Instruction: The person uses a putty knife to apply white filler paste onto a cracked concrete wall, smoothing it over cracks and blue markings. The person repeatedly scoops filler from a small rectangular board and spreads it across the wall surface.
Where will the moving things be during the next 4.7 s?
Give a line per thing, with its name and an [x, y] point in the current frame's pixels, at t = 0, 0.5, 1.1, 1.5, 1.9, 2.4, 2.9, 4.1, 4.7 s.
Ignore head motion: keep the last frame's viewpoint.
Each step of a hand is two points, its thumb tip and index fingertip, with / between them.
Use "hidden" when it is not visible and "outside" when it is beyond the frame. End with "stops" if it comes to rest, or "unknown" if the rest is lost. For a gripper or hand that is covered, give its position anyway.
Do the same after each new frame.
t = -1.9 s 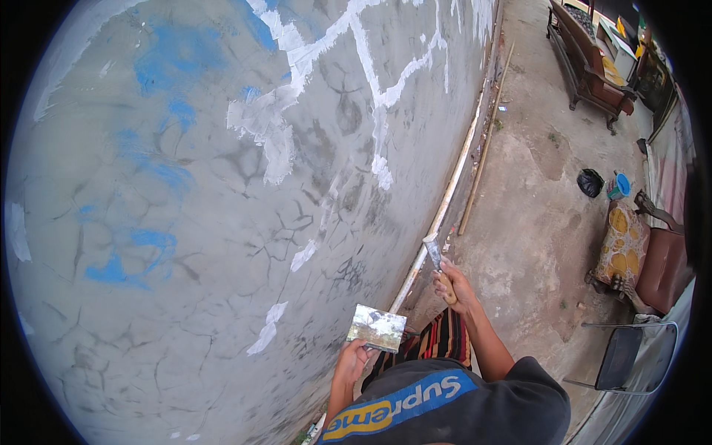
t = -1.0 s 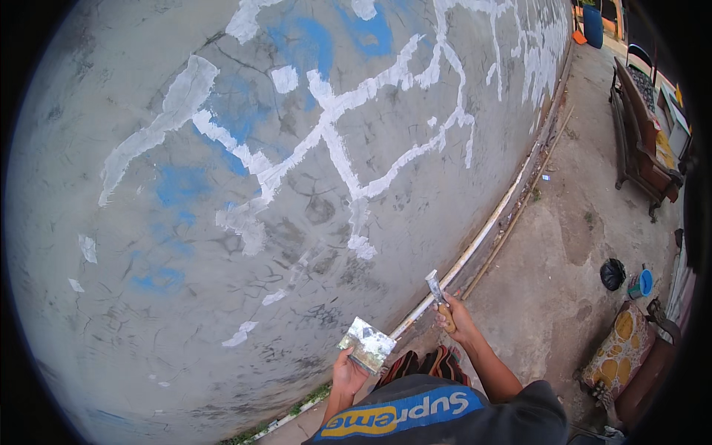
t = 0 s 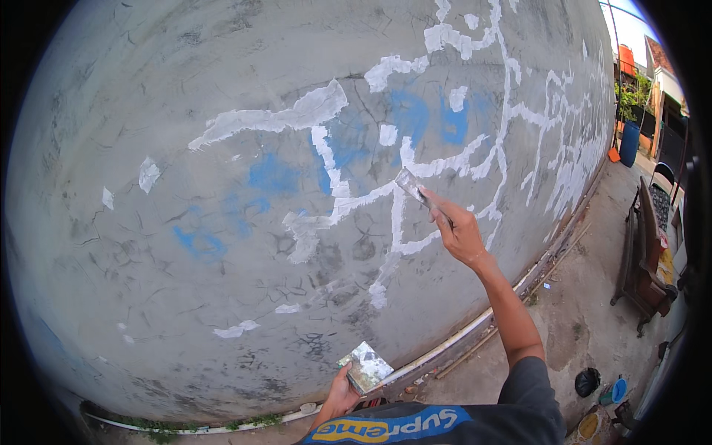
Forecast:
putty knife with wooden handle: [422, 195] [394, 100] [392, 77] [374, 83] [386, 83] [371, 84] [376, 78] [380, 96] [397, 88]
small rectangular filler board: [366, 367] [368, 352] [408, 335] [389, 332] [401, 331] [408, 337] [406, 338] [411, 335] [405, 335]
left hand: [351, 363]/[365, 359] [351, 348]/[362, 345] [394, 334]/[399, 330] [375, 332]/[381, 327] [388, 331]/[395, 326] [393, 335]/[400, 330] [391, 336]/[400, 331] [395, 335]/[403, 329] [389, 336]/[397, 331]
right hand: [433, 211]/[427, 186] [418, 112]/[394, 95] [411, 86]/[395, 74] [397, 87]/[375, 80] [416, 83]/[388, 76] [403, 94]/[374, 81] [408, 92]/[379, 74] [416, 91]/[384, 92] [429, 92]/[399, 85]

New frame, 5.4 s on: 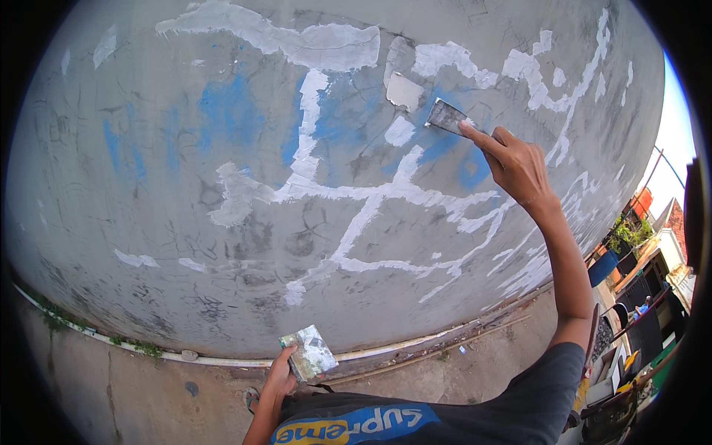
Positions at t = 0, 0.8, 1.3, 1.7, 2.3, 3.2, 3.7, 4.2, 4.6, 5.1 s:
putty knife with wooden handle: [459, 123] [434, 108] [423, 118] [444, 131] [434, 123] [408, 149] [413, 170] [399, 181] [398, 179] [391, 176]
small rectangular filler board: [308, 353] [313, 354] [326, 352] [317, 352] [312, 352] [315, 348] [325, 350] [321, 349] [323, 352] [325, 357]
left hand: [295, 347]/[305, 343] [299, 348]/[310, 344] [311, 345]/[320, 341] [303, 347]/[314, 344] [297, 345]/[308, 342] [303, 341]/[314, 340] [312, 341]/[322, 340] [309, 340]/[320, 340] [310, 342]/[320, 342] [311, 348]/[320, 347]
right hand: [484, 145]/[460, 121] [468, 138]/[445, 109] [456, 140]/[427, 118] [471, 156]/[447, 129] [451, 158]/[436, 124] [422, 182]/[415, 146] [428, 199]/[419, 162] [408, 212]/[407, 173] [407, 210]/[401, 178] [403, 205]/[395, 175]

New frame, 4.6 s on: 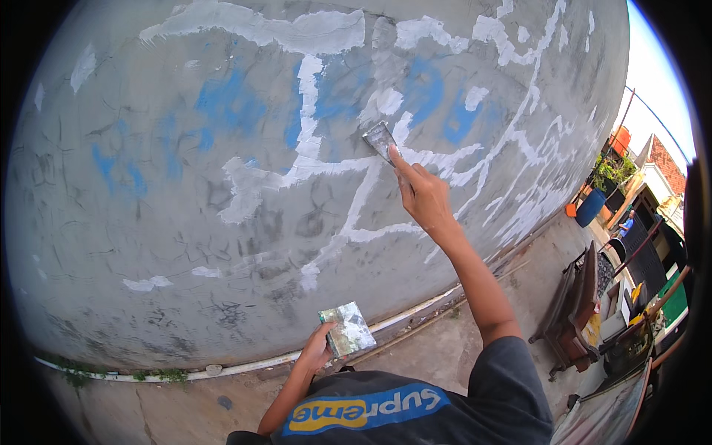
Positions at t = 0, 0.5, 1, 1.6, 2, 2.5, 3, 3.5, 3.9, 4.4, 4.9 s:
putty knife with wooden handle: [388, 147] [381, 145] [383, 127] [379, 135] [367, 139] [382, 129] [397, 115] [489, 130] [393, 291] [394, 307] [417, 290]
small rectangular filler board: [347, 329] [349, 334] [351, 337] [340, 336] [340, 336] [336, 337] [335, 333] [325, 334] [331, 309] [348, 310] [343, 306]
left hand: [333, 323]/[342, 320] [335, 329]/[343, 326] [337, 332]/[344, 329] [325, 332]/[332, 326] [326, 334]/[329, 326] [321, 337]/[323, 328] [320, 334]/[325, 328] [312, 333]/[318, 327] [319, 307]/[320, 297] [337, 303]/[339, 289] [334, 299]/[343, 290]
right hand: [401, 174]/[392, 145] [397, 171]/[386, 144] [403, 155]/[390, 126] [403, 155]/[387, 133] [395, 163]/[376, 141] [408, 156]/[389, 132] [420, 142]/[405, 118] [480, 154]/[486, 132] [399, 299]/[383, 285] [414, 319]/[397, 303] [426, 290]/[413, 295]

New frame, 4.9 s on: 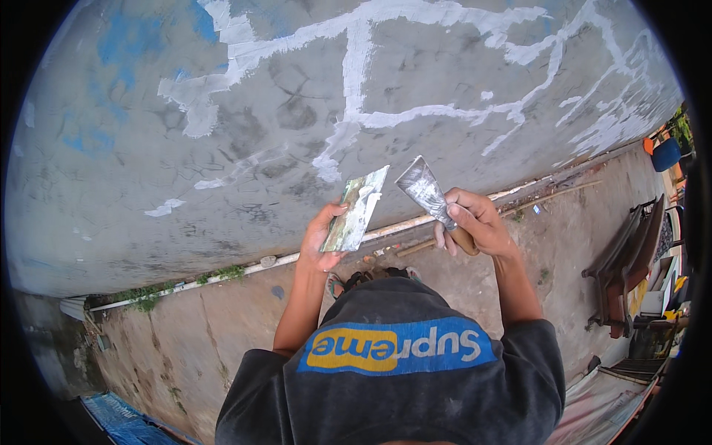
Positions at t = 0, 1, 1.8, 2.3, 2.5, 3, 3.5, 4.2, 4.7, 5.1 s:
putty knife with wooden handle: [438, 206] [432, 208] [423, 214] [415, 245] [417, 213] [408, 218] [406, 225] [407, 202] [359, 183] [350, 169]
small rectangular filler board: [354, 210] [355, 221] [360, 228] [366, 235] [367, 237] [365, 232] [370, 229] [315, 231] [247, 236] [246, 228]
left hand: [339, 203]/[358, 190] [342, 211]/[341, 189] [349, 217]/[349, 199] [360, 222]/[368, 224] [361, 221]/[370, 221] [360, 217]/[366, 211] [362, 215]/[370, 213] [300, 232]/[307, 221] [243, 225]/[251, 221] [243, 218]/[249, 216]
right hand: [450, 209]/[433, 211] [440, 210]/[442, 215] [433, 217]/[435, 218] [421, 241]/[426, 252] [424, 220]/[424, 222] [421, 222]/[422, 216] [419, 231]/[417, 222] [410, 208]/[409, 190] [348, 199]/[360, 181] [336, 185]/[353, 168]

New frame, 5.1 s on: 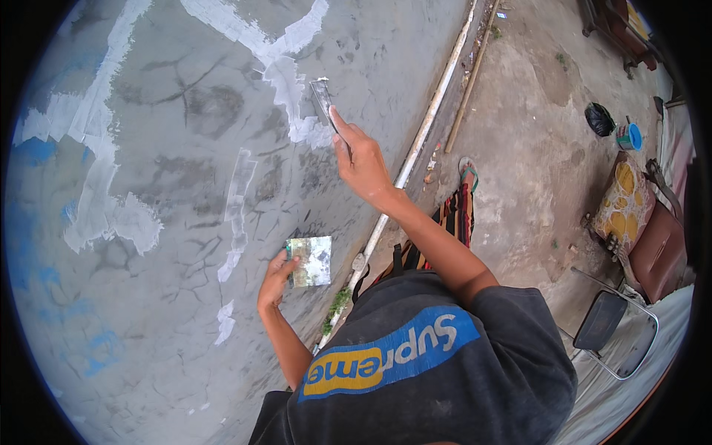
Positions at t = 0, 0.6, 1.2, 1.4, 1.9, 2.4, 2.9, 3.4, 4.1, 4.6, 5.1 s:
putty knife with wooden handle: [332, 112] [341, 104] [327, 129] [347, 110] [324, 131] [321, 147] [409, 200] [395, 202] [392, 113] [322, 75] [334, 69]
small rectangular filler board: [309, 261] [310, 258] [309, 259] [310, 259] [309, 259] [324, 243] [352, 194] [361, 200] [315, 237] stops
left hand: [297, 257]/[302, 249] [298, 255]/[302, 248] [298, 255]/[302, 246] [298, 255]/[302, 247] [297, 254]/[301, 245] [311, 233]/[313, 220] [333, 187]/[337, 171] [346, 190]/[347, 174] [301, 231]/[306, 222] [304, 228]/[308, 222] [304, 226]/[308, 219]
right hand: [337, 139]/[334, 108] [355, 123]/[344, 97] [344, 156]/[335, 126] [358, 139]/[349, 108] [335, 158]/[332, 122] [346, 169]/[326, 142] [419, 202]/[394, 194] [423, 216]/[407, 202] [400, 120]/[390, 107] [326, 115]/[324, 79] [350, 94]/[337, 68]

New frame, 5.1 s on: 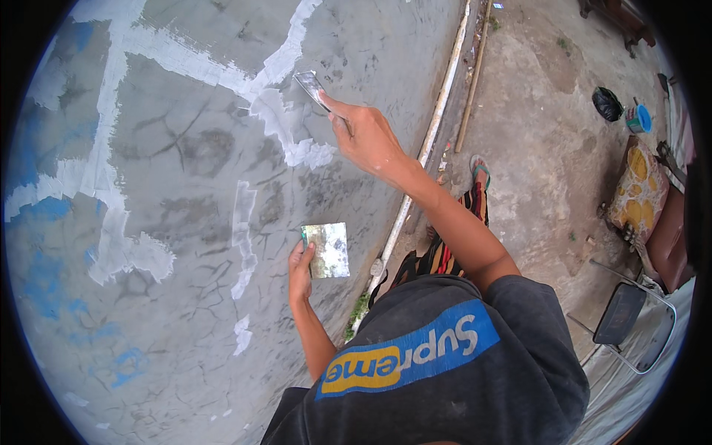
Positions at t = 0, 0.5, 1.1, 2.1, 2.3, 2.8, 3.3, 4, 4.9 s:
putty knife with wooden handle: [319, 96] [387, 193] [429, 201] [457, 206] [448, 188] [432, 201] [426, 206] [345, 129] [319, 92]
small rectangular filler board: [326, 250] [350, 204] [351, 208] [367, 230] [372, 225] [378, 219] [376, 228] [323, 291] [326, 289]
left hand: [313, 244]/[317, 237] [337, 194]/[348, 183] [333, 202]/[344, 188] [348, 216]/[359, 202] [352, 213]/[361, 200] [362, 205]/[370, 196] [358, 218]/[357, 205] [310, 283]/[316, 276] [309, 284]/[315, 274]
right hand: [337, 119]/[322, 94] [411, 206]/[387, 190] [451, 218]/[427, 198] [461, 203]/[457, 208] [458, 186]/[456, 188] [444, 198]/[443, 194] [432, 202]/[421, 202] [349, 144]/[343, 123] [337, 127]/[330, 97]

